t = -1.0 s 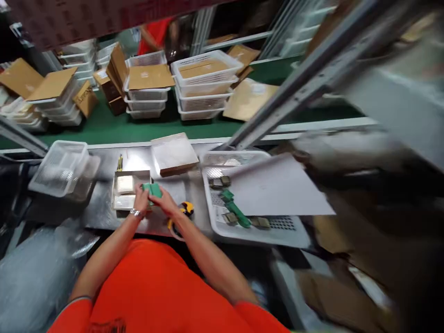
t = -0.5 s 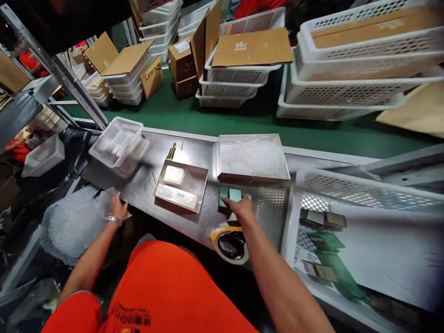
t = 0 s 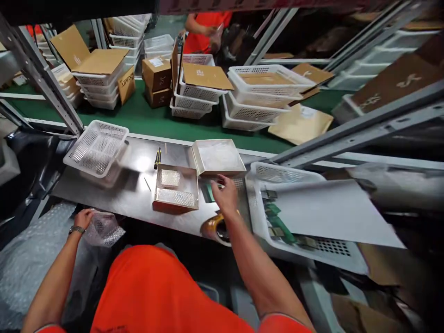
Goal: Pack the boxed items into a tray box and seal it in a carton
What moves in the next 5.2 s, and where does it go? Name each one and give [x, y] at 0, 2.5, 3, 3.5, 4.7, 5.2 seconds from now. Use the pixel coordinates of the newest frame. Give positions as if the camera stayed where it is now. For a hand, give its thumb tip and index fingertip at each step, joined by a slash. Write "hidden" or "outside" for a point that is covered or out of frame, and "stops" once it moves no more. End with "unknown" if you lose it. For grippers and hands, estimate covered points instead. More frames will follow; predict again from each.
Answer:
bunch of small green boxes: [212, 191] [212, 191] [218, 190] [207, 168] [136, 173] [136, 173]
small green boxes: [283, 231] [283, 231] [283, 231] [283, 231] [283, 231] [281, 220]
bubble wrap sheet: [104, 228] [122, 196] [125, 189] [121, 195] [128, 186] [128, 186]
left hand: [96, 208]/[93, 212] [124, 211]/[121, 198] [119, 211]/[114, 198] [111, 222]/[111, 205] [115, 217]/[115, 206] [151, 199]/[150, 185]
right hand: [205, 181]/[209, 180] [177, 173]/[180, 177] [222, 195]/[229, 191] [190, 171]/[196, 165] [157, 171]/[160, 163] [297, 228]/[293, 225]

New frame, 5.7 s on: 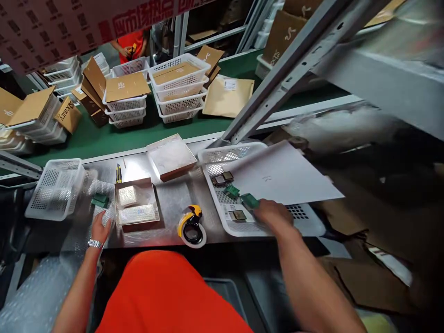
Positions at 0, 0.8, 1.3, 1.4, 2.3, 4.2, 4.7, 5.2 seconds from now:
bunch of small green boxes: [101, 201] [101, 201] [97, 209] [96, 212] [102, 201] hidden hidden [98, 199]
small green boxes: [250, 201] [146, 182] [99, 200] [99, 200] [103, 193] [101, 197] stops
single small green box: [232, 192] [232, 192] [232, 192] [232, 192] [232, 192] [232, 192] [228, 189] [169, 184]
left hand: [109, 218]/[107, 211] [101, 213]/[97, 207] [106, 213]/[95, 204] [105, 216]/[93, 206] [112, 206]/[100, 196] unknown
right hand: [249, 200]/[250, 205] [145, 188]/[149, 187] [103, 206]/[107, 202] [102, 207]/[105, 203] [110, 196]/[112, 195] [212, 197]/[210, 192] [231, 196]/[232, 187] [162, 186]/[171, 181]

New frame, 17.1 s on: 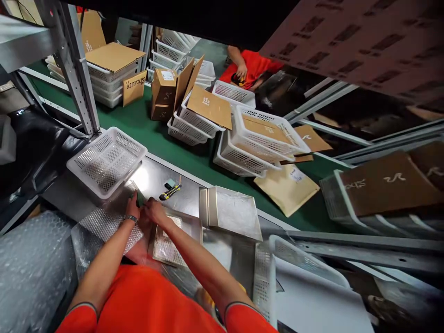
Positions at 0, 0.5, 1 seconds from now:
left hand: [143, 208]/[136, 192] [139, 197]/[136, 204] [128, 204]/[129, 206]
right hand: [146, 207]/[144, 208] [142, 209]/[141, 208] [135, 207]/[137, 203]

